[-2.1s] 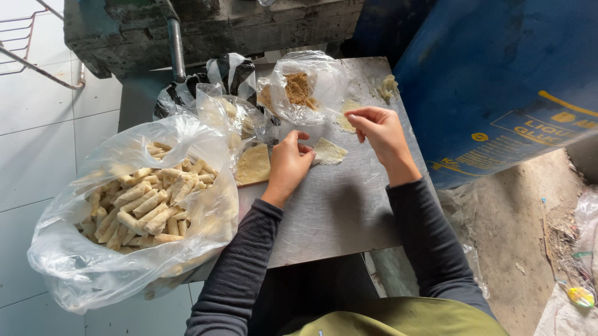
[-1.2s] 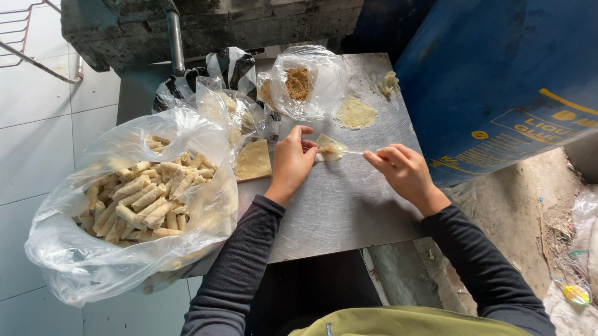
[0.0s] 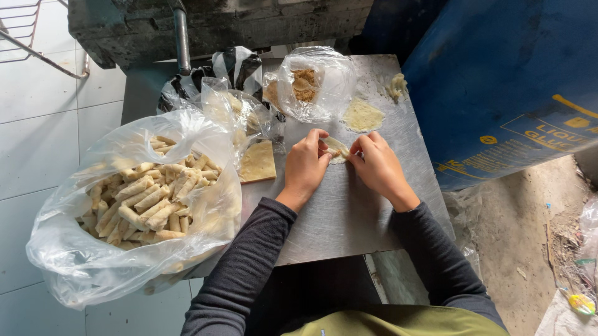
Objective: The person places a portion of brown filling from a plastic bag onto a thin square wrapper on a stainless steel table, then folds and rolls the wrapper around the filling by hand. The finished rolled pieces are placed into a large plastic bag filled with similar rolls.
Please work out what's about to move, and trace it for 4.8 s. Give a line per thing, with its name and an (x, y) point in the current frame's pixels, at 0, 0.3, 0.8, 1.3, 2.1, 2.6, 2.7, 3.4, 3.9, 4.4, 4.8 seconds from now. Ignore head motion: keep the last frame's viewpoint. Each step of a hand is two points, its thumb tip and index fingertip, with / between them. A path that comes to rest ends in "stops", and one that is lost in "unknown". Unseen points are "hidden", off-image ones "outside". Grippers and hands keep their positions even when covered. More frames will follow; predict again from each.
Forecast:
thin pastry wrapper: (335, 150) (333, 150) (331, 146) (330, 142) (331, 149) (328, 141) (329, 143) (328, 143) (326, 145) (316, 148) hidden
left hand: (330, 153)/(325, 136) (331, 153)/(326, 148) (328, 150)/(326, 148) (326, 145)/(326, 141) (332, 152)/(324, 146) (330, 140)/(323, 140) (328, 146)/(323, 142) (328, 141)/(321, 141) (323, 136)/(316, 136) (314, 153)/(311, 151) (144, 207)/(140, 207)
right hand: (348, 156)/(355, 151) (338, 157)/(342, 146) (336, 164)/(333, 153) (334, 149)/(337, 143) (337, 153)/(340, 143) (336, 141)/(337, 137) (337, 145)/(338, 140) (337, 142)/(336, 137) (335, 133)/(341, 128) (356, 134)/(356, 124) (362, 121)/(363, 120)

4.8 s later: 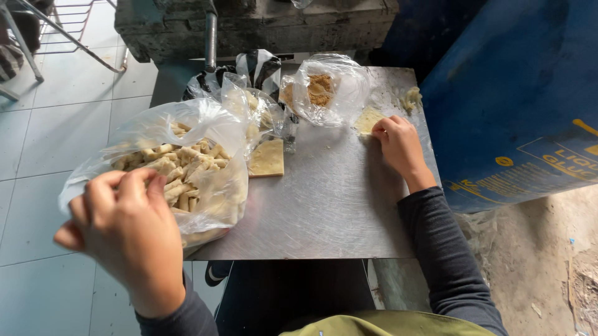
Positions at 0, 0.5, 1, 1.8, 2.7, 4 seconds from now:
thin pastry wrapper: (370, 121) (371, 123) (369, 131) (335, 152) (335, 163) (338, 164)
left hand: (158, 190)/(155, 189) (344, 156)/(341, 151) (363, 106)/(366, 123) (332, 159)/(339, 146) (321, 160)/(321, 151) (320, 161)/(319, 152)
right hand: (376, 131)/(377, 131) (380, 117)/(380, 117) (369, 122)/(369, 120) (347, 156)/(344, 153) (352, 111)/(361, 104) (368, 105)/(365, 101)

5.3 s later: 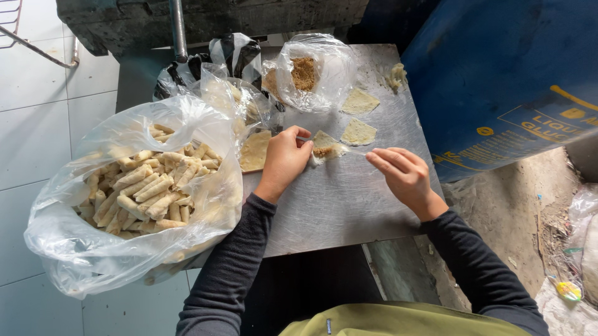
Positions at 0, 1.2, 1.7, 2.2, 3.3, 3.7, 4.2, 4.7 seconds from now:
thin pastry wrapper: (325, 148) (328, 146) (324, 141) (320, 142) (319, 139) (320, 141) (320, 146) (318, 137)
left hand: (309, 142)/(307, 135) (325, 159)/(318, 150) (321, 152)/(319, 153) (317, 144)/(315, 140) (317, 142)/(312, 142) (315, 144)/(311, 141) (311, 141)/(304, 135) (323, 141)/(313, 136)
right hand: (379, 157)/(367, 154) (341, 150)/(347, 147) (329, 158)/(327, 147) (325, 146)/(328, 141) (323, 144)/(328, 138) (324, 146)/(328, 140) (325, 143)/(329, 137) (357, 139)/(363, 130)

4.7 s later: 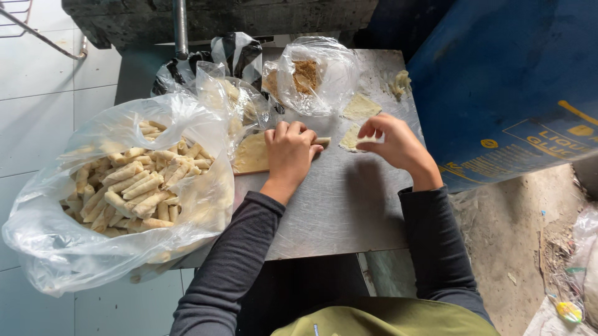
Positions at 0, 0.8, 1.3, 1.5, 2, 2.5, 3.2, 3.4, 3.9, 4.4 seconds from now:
small clear plastic spoon: hidden hidden hidden (317, 91) (321, 83) (324, 83) (348, 154) (347, 155) (348, 165) (322, 86)
thin pastry wrapper: (354, 140) (324, 145) (330, 155) stops
left hand: (323, 146)/(314, 140) (159, 176)/(132, 167) (319, 153)/(305, 145) (313, 158)/(308, 150) (317, 154)/(315, 146) (312, 152)/(311, 147) (310, 152)/(308, 144) (310, 151)/(309, 143) (311, 150)/(310, 142) (316, 147)/(318, 141)
right hand: (358, 146)/(364, 136) (329, 148)/(332, 145) (322, 93)/(329, 92) (316, 101)/(324, 94) (333, 86)/(332, 84) (335, 88)/(334, 84) (372, 161)/(367, 156) (370, 161)/(367, 157) (376, 180)/(365, 172) (338, 92)/(342, 76)

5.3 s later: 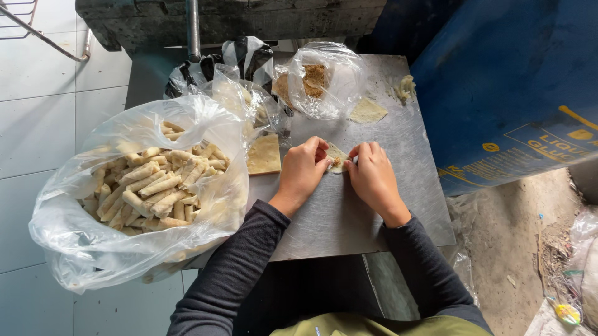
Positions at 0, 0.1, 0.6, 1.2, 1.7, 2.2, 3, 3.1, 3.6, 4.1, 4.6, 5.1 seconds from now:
thin pastry wrapper: (335, 159) (336, 159) (332, 157) (331, 153) (327, 149) (328, 148) (328, 146) (328, 147) (329, 149) (325, 142) (336, 138) hidden
thin pastry wrapper: (368, 111) (368, 111) (368, 111) (368, 111) (368, 111) (368, 111) (368, 111) (368, 111) (368, 111) (368, 111) (360, 109) (380, 98)
left hand: (331, 159)/(325, 148) (332, 158)/(326, 148) (330, 158)/(324, 150) (326, 162)/(326, 160) (323, 154)/(325, 149) (322, 157)/(321, 159) (325, 148)/(320, 149) (325, 145)/(319, 146) (324, 147)/(323, 148) (324, 129)/(315, 128) (339, 141)/(330, 139) (153, 183)/(144, 187)
right hand: (348, 163)/(354, 157) (347, 162)/(354, 158) (336, 165)/(337, 157) (331, 174)/(332, 164) (332, 158)/(337, 151) (335, 163)/(335, 160) (330, 150)/(338, 148) (329, 147)/(336, 144) (335, 149)/(336, 147) (338, 118)/(341, 116) (355, 111)/(356, 111) (386, 82)/(388, 85)

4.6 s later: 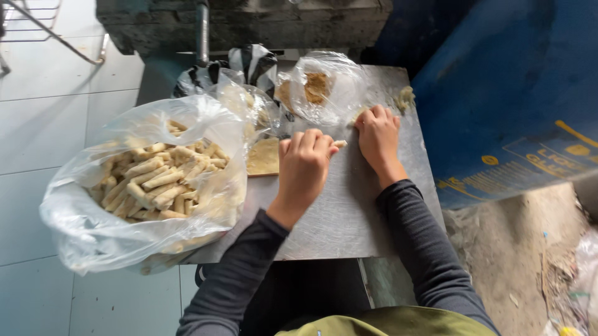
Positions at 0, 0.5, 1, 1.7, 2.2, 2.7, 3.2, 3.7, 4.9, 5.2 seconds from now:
small clear plastic spoon: hidden hidden hidden hidden hidden hidden hidden (330, 101) (337, 103) (348, 147)
thin pastry wrapper: (359, 117) (379, 107) (335, 163) (337, 159) (342, 158) (339, 160) (334, 157) stops
thin pastry wrapper: hidden hidden hidden hidden (354, 140) (385, 131) (368, 156) stops
left hand: (338, 148)/(330, 145) (157, 179)/(148, 182) (265, 187)/(260, 176) (330, 147)/(318, 142) (327, 164)/(314, 153) (324, 157)/(321, 155) (321, 162)/(324, 145) (314, 161)/(307, 154) (314, 154)/(314, 146) (313, 154)/(314, 146)
right hand: (356, 120)/(358, 120) (387, 93)/(389, 96) (334, 157)/(334, 157) (334, 147)/(335, 148) (364, 127)/(359, 129) (384, 120)/(386, 120) (365, 149)/(372, 147) (336, 107)/(346, 101) (354, 111)/(350, 108) (371, 157)/(367, 152)

